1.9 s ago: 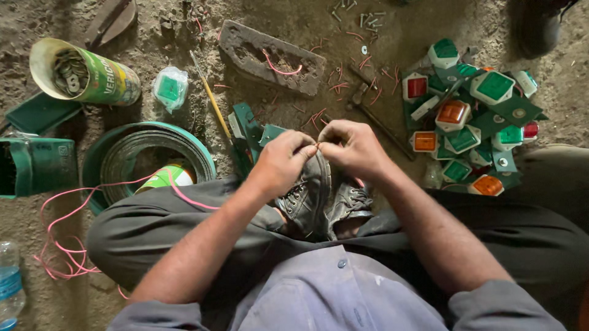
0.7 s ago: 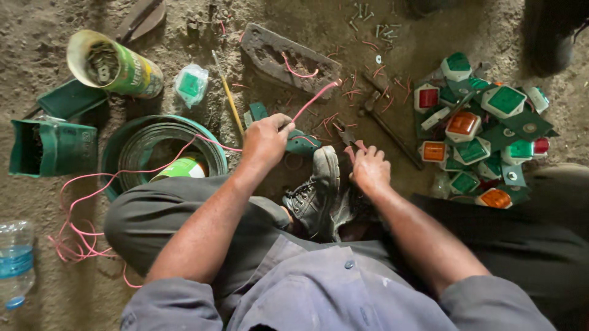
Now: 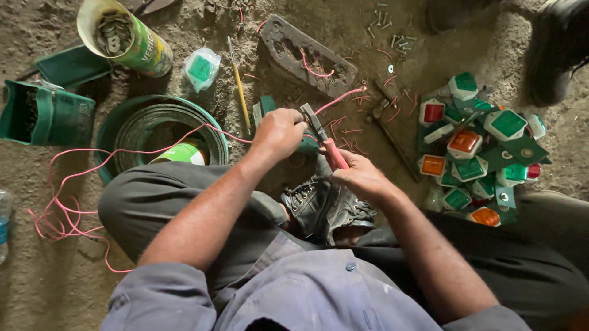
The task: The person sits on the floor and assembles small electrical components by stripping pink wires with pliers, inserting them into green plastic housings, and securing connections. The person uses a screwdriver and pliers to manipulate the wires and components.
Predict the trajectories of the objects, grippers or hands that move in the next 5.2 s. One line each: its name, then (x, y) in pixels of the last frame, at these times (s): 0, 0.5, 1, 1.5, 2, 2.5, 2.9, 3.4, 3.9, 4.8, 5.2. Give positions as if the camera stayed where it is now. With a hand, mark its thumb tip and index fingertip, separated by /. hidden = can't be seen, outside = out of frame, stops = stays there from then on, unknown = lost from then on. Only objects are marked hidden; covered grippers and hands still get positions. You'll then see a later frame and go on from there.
red-handled pliers: (328, 145) (328, 142) (323, 147) (337, 140) (326, 140) (327, 138) (325, 139) (346, 131) (351, 138) (359, 151) (359, 151)
long pink wire: (115, 152) (113, 154) (112, 164) stops
short pink wire piece: hidden hidden (336, 109) (297, 100) (304, 117) (304, 113) (305, 110) (305, 106) (277, 106) (278, 125) (280, 117)
green plate with wired lamp: (308, 144) (308, 144) (308, 144) (308, 144) (308, 144) (308, 144) (308, 144) (308, 144) (308, 144) (302, 132) (309, 143)
left hand: (305, 125)/(302, 123) (308, 122)/(302, 121) (315, 130)/(326, 117) (297, 106)/(296, 106) (305, 120)/(305, 117) (305, 125)/(305, 120) (306, 120)/(308, 123) (297, 110)/(297, 120) (281, 116)/(282, 118) (289, 135)/(278, 125) (286, 136)/(283, 135)
right hand: (332, 176)/(320, 153) (327, 165)/(337, 153) (315, 171)/(311, 164) (332, 176)/(319, 157) (333, 169)/(328, 143) (330, 159)/(328, 142) (333, 160)/(330, 151) (354, 160)/(342, 153) (340, 150)/(340, 134) (315, 131)/(313, 127) (319, 145)/(321, 142)

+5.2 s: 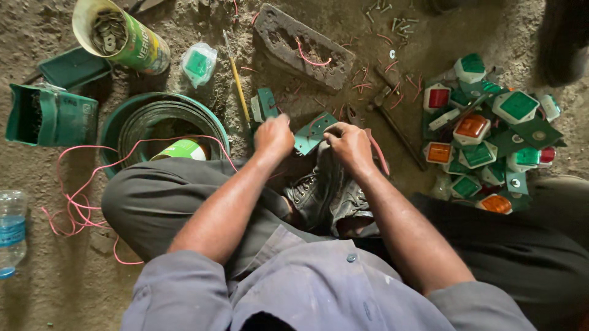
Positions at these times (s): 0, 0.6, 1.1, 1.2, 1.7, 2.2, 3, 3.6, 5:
short pink wire piece: (286, 108) (288, 95) (267, 91) (268, 92) (284, 106) (294, 117) (310, 152) (311, 137) (325, 161)
green plate with wired lamp: (314, 132) (298, 109) (286, 106) (287, 105) (295, 103) (301, 114) (294, 116) (300, 119) (314, 115)
left hand: (293, 127)/(290, 127) (288, 104)/(287, 107) (273, 95)/(273, 97) (273, 94)/(272, 96) (276, 106)/(280, 103) (291, 121)/(290, 121) (311, 148)/(313, 143) (314, 135)/(314, 133) (321, 140)/(323, 141)
right hand: (326, 135)/(328, 131) (312, 132)/(315, 127) (300, 132)/(300, 130) (298, 132)/(297, 130) (295, 133)/(297, 131) (315, 127)/(316, 126) (321, 146)/(318, 147) (333, 131)/(331, 129) (340, 136)/(337, 134)

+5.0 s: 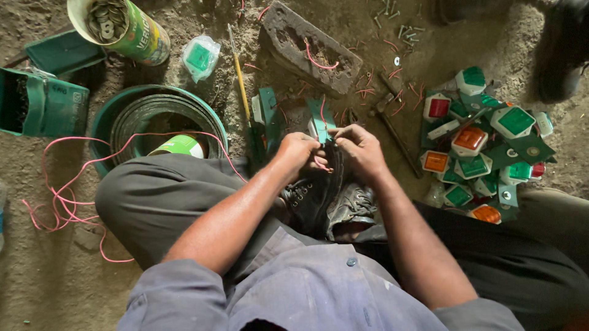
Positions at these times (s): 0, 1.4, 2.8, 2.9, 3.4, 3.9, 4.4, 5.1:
short pink wire piece: (320, 164) (318, 162) (325, 151) (325, 149) (324, 151) (326, 149) (326, 147) hidden

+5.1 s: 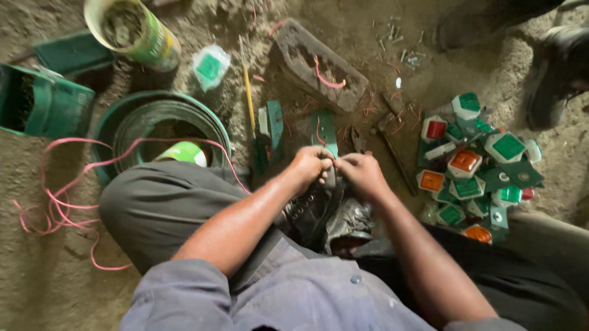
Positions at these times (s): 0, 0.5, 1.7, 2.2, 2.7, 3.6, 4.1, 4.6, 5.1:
green plate with wired lamp: (323, 132) (322, 145) hidden (346, 144) (332, 162) (309, 155) (308, 157) (320, 153) (302, 137)
black tape roll with red core: hidden hidden hidden hidden hidden (328, 136) (313, 135) (370, 134) hidden

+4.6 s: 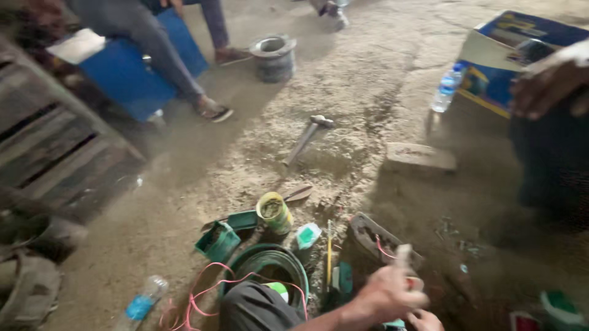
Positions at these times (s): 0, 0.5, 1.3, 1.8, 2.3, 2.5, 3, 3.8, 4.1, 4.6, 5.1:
green plate with wired lamp: (394, 324) (371, 296) (378, 295) (384, 302) (379, 303) (383, 309) (373, 299) (378, 320) (373, 317) (396, 307) (379, 310)
black tape roll with red core: (411, 284) outside (528, 27) hidden hidden hidden hidden hidden hidden hidden hidden
left hand: (409, 304)/(398, 271) outside (545, 48)/outside (424, 72)/(432, 19) (340, 28)/(352, 2) (335, 60)/(349, 44) unknown
right hand: (383, 302)/(388, 305) (369, 289)/(370, 297) (365, 283)/(366, 292) (382, 299)/(385, 306) (379, 300)/(380, 305) (372, 298)/(373, 306) (371, 293)/(371, 300) (374, 310)/(377, 317) (374, 298)/(378, 304) (389, 287)/(396, 292) (380, 302)/(385, 305)

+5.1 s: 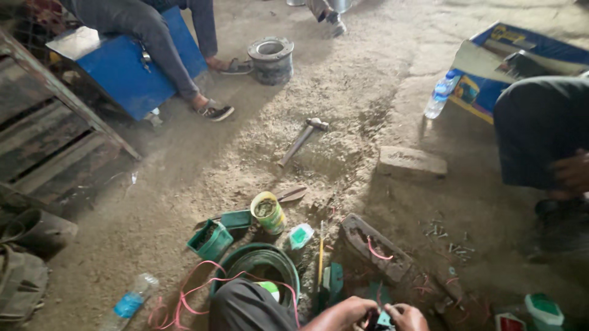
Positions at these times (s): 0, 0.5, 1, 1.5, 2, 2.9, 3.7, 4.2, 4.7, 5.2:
green plate with wired lamp: (382, 308) (368, 294) (359, 291) (354, 283) (351, 278) (349, 277) (351, 253) (346, 268) (354, 276) (358, 281)
black tape roll with red core: hidden hidden (338, 314) (338, 314) (338, 314) (334, 245) (259, 236) (336, 311) stops
left hand: (361, 325)/(375, 312) (366, 319)/(368, 310) (348, 289)/(350, 273) (342, 280)/(346, 260) (349, 285)/(341, 259) (343, 248)/(333, 212) (313, 194)/(259, 181) (343, 242)/(338, 218) (350, 287)/(347, 263) (350, 280)/(345, 262)
right hand: (382, 298)/(387, 301) (382, 314)/(387, 316) (362, 302)/(366, 307) (358, 294)/(358, 299) (359, 288)/(360, 290) (355, 279)/(350, 281) (363, 261)/(358, 260) (353, 274)/(350, 272) (346, 287)/(347, 284) (361, 282)/(365, 285)

